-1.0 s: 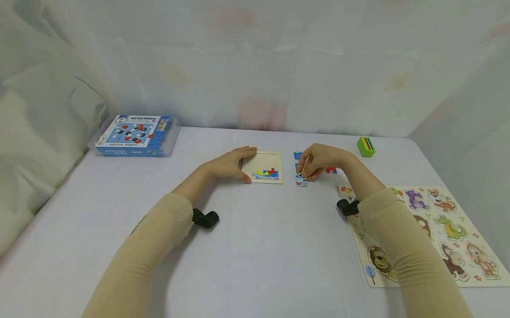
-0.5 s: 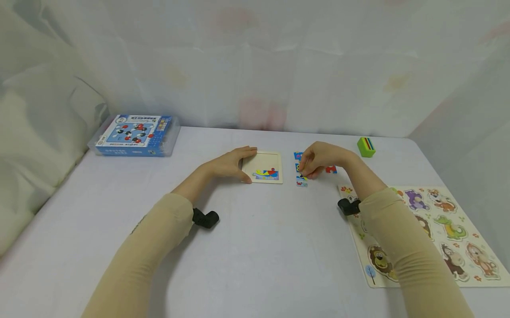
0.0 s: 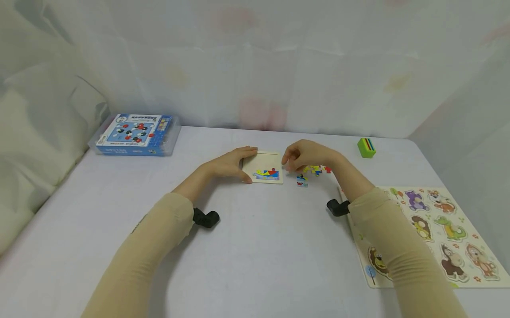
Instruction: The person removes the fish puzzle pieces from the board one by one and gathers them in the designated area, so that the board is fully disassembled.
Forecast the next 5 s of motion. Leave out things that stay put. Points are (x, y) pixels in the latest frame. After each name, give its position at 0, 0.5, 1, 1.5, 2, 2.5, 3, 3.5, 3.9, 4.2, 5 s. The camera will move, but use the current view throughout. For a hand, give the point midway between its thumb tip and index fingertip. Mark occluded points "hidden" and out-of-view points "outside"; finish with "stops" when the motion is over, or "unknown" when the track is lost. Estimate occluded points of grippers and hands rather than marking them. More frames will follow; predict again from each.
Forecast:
yellow and blue puzzle piece: (261, 175) (261, 175) (260, 175) (260, 176) (261, 175) (261, 175) (262, 174) (280, 164) (302, 167) (311, 169) (318, 178)
right hand: (282, 167) (262, 170) (256, 173) (255, 175) (255, 174) (256, 174) (256, 171) (274, 160) (295, 164) (305, 167) (314, 175)

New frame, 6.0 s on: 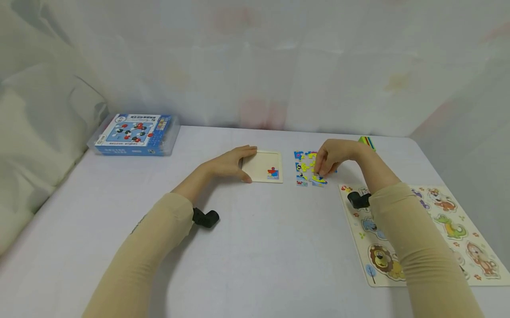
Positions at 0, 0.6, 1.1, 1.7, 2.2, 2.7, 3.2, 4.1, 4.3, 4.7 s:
red and blue puzzle piece: (273, 173) (273, 173) (273, 173) (273, 173) (273, 173) (273, 173) (273, 173) (288, 165) (296, 165) (315, 164)
right hand: (314, 174) (291, 167) (271, 167) (265, 173) (266, 175) (265, 175) (265, 174) (281, 163) (288, 161) (307, 162)

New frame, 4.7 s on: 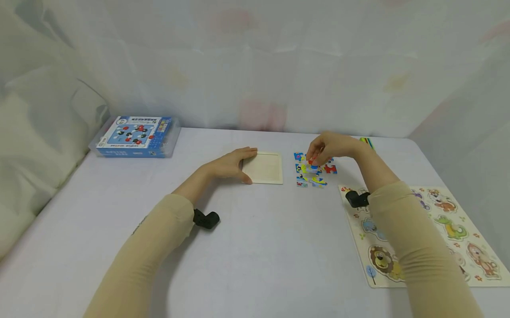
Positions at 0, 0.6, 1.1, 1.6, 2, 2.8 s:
red and blue puzzle piece: (314, 165) (328, 172) (332, 176) stops
right hand: (306, 163) (323, 167) (326, 172) stops

